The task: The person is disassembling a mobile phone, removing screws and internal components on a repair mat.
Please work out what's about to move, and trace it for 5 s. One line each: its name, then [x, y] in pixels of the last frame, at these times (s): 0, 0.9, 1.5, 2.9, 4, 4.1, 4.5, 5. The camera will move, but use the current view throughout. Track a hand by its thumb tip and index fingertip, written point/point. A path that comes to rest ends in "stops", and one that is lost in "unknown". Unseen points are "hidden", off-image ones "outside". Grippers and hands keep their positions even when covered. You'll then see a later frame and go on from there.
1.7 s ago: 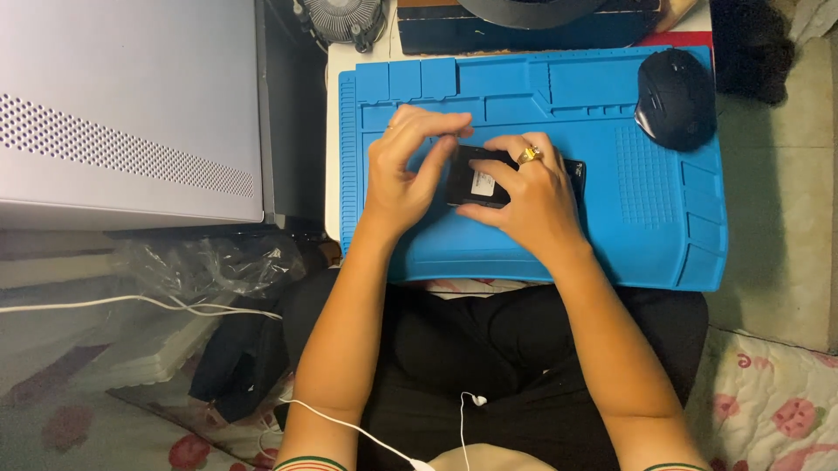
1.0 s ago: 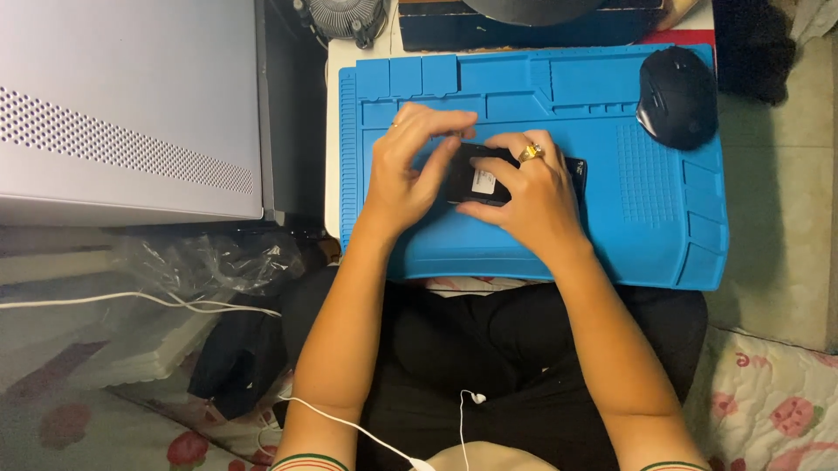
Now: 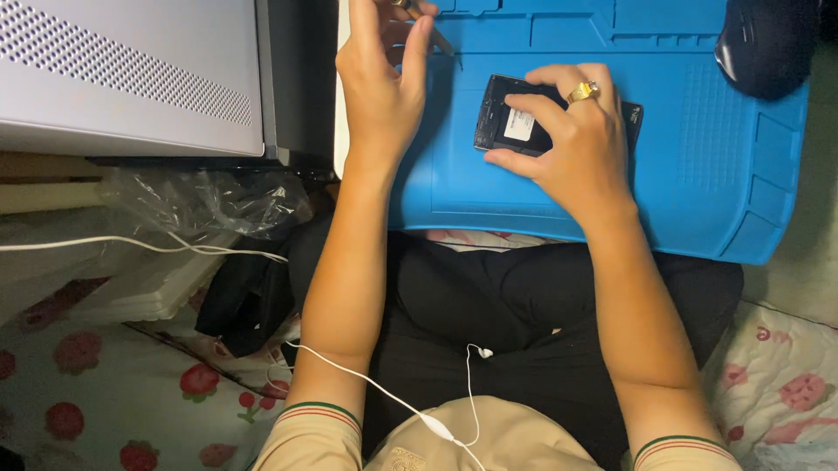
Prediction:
gold precision screwdriver: [427, 26] [496, 57] [494, 56] [477, 62] [502, 70] stops
left hand: [425, 15]/[414, 9] [484, 47]/[469, 14] [485, 48]/[469, 13] [483, 72]/[488, 44] [505, 64]/[523, 51] [517, 74]/[524, 52] [508, 66]/[519, 52] [520, 75]/[525, 56]
right hand: [488, 154]/[513, 100] [526, 100]/[537, 99] [533, 94]/[542, 104] [526, 99]/[537, 108] [532, 97]/[533, 103] stops

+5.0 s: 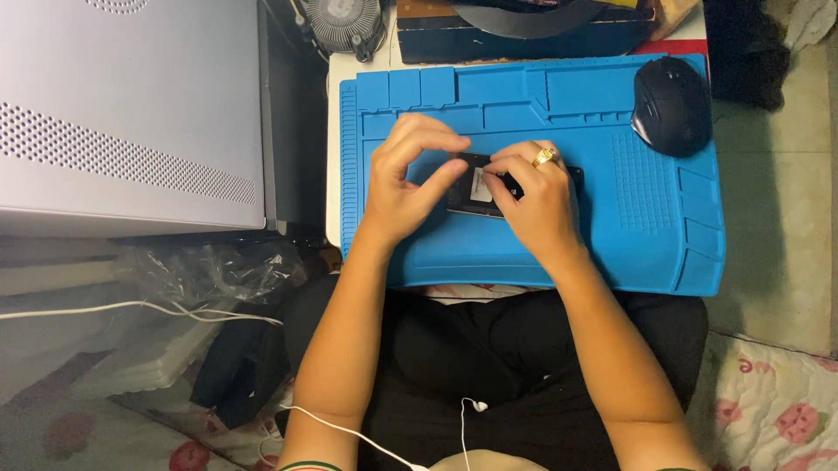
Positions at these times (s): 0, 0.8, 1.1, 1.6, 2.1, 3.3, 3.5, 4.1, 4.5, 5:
gold precision screwdriver: [453, 154] [453, 152] [416, 135] [418, 130] [452, 146] [453, 146] [451, 146] [454, 147] [465, 152] [467, 155]
left hand: [465, 156]/[468, 143] [463, 153]/[470, 142] [421, 124]/[426, 111] [426, 128]/[405, 89] [451, 138]/[434, 104] [453, 140]/[440, 105] [448, 139]/[435, 104] [453, 141]/[440, 108] [462, 147]/[454, 116] [465, 153]/[459, 118]

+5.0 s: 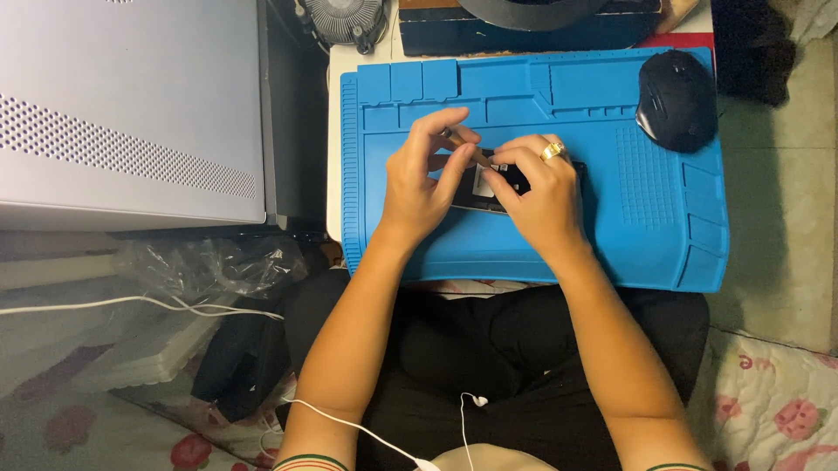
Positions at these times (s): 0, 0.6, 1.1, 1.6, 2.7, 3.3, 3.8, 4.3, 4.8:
gold precision screwdriver: [469, 148] [449, 140] [393, 123] [422, 156] [451, 159] [457, 167] [459, 163] [457, 166] [460, 170]
left hand: [467, 146]/[461, 111] [450, 133]/[437, 99] [378, 110]/[354, 100] [429, 141]/[413, 137] [459, 158]/[459, 153] [473, 173]/[470, 160] [465, 162]/[478, 154] [475, 175]/[476, 160] [468, 170]/[480, 165]
right hand: [486, 166]/[495, 167] [480, 169]/[492, 158] [510, 221]/[519, 153] [507, 222]/[516, 152] [509, 222]/[518, 153] [511, 223]/[520, 161] stops

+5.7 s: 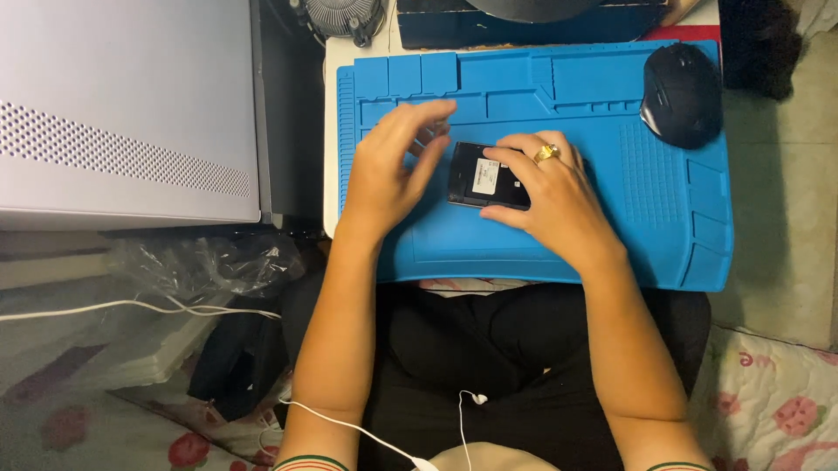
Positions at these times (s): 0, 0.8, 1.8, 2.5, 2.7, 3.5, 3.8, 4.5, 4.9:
gold precision screwdriver: [427, 133] [458, 141] [456, 141] [454, 141] [448, 138] [455, 136] [412, 118] [433, 120] [459, 123]
left hand: [444, 134]/[456, 103] [472, 140]/[449, 103] [462, 138]/[447, 106] [459, 136]/[443, 99] [450, 132]/[431, 94] [464, 137]/[438, 88] [427, 119]/[399, 82] [444, 124]/[428, 92] [455, 137]/[475, 94]
right hand: [489, 213]/[487, 157] [495, 157]/[498, 166] [500, 157]/[496, 163] [500, 156]/[497, 162] [501, 153]/[495, 163] [497, 155]/[497, 166] [489, 160]/[489, 155] [477, 170]/[477, 155] [477, 170]/[478, 155]

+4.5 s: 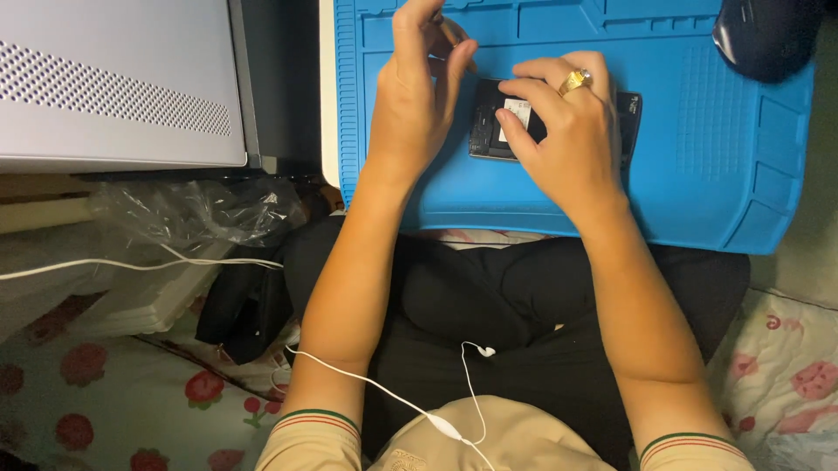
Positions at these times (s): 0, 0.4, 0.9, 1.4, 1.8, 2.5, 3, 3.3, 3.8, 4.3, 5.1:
gold precision screwdriver: [452, 39] [487, 42] [488, 48] [476, 42] [450, 34] [419, 32] [477, 40] [486, 41] [516, 48] stops
left hand: [466, 46]/outside [479, 62]/outside [485, 60]/outside [472, 60]/outside [463, 49]/[448, 33] [435, 35]/[427, 25] [488, 59]/[465, 10] [495, 63]/outside [506, 70]/outside [505, 64]/outside [506, 63]/outside
right hand: [502, 107]/[504, 88] [503, 108]/[506, 88] [503, 107]/[504, 87] [500, 110]/[502, 92] [500, 108]/[503, 92] [523, 99]/[516, 80] stops

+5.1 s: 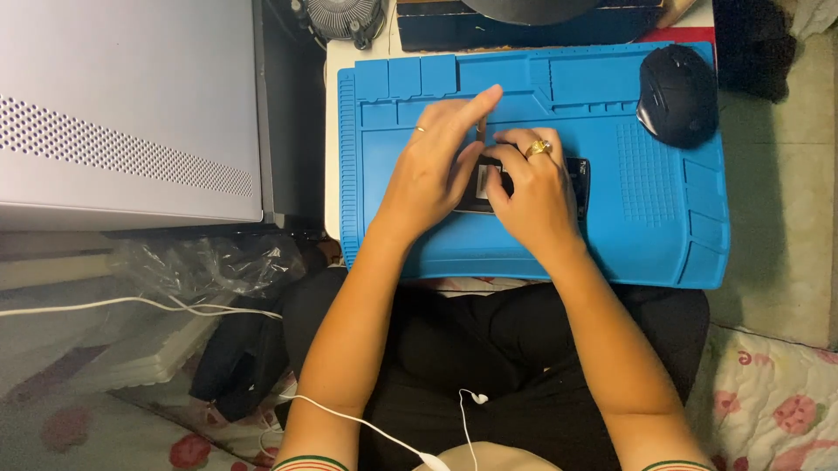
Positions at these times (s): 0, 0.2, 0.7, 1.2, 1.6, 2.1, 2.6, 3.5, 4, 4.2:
gold precision screwdriver: [481, 130] [480, 131] [460, 119] [396, 111] [382, 111] [440, 124] [459, 128] [476, 125] [471, 126] [451, 117]
left hand: [475, 139]/[495, 95] [482, 138]/[496, 95] [466, 138]/[459, 101] [408, 112]/[402, 116] [395, 111]/[387, 111] [451, 135]/[430, 100] [463, 146]/[459, 96] [476, 141]/[490, 94] [477, 147]/[479, 93] [463, 132]/[440, 73]
right hand: [493, 164]/[488, 153] [494, 163]/[490, 161] [492, 164]/[487, 150] [490, 165]/[475, 156] [450, 217]/[470, 156] [454, 205]/[477, 158] [461, 201]/[484, 165] [460, 192]/[486, 166] stops

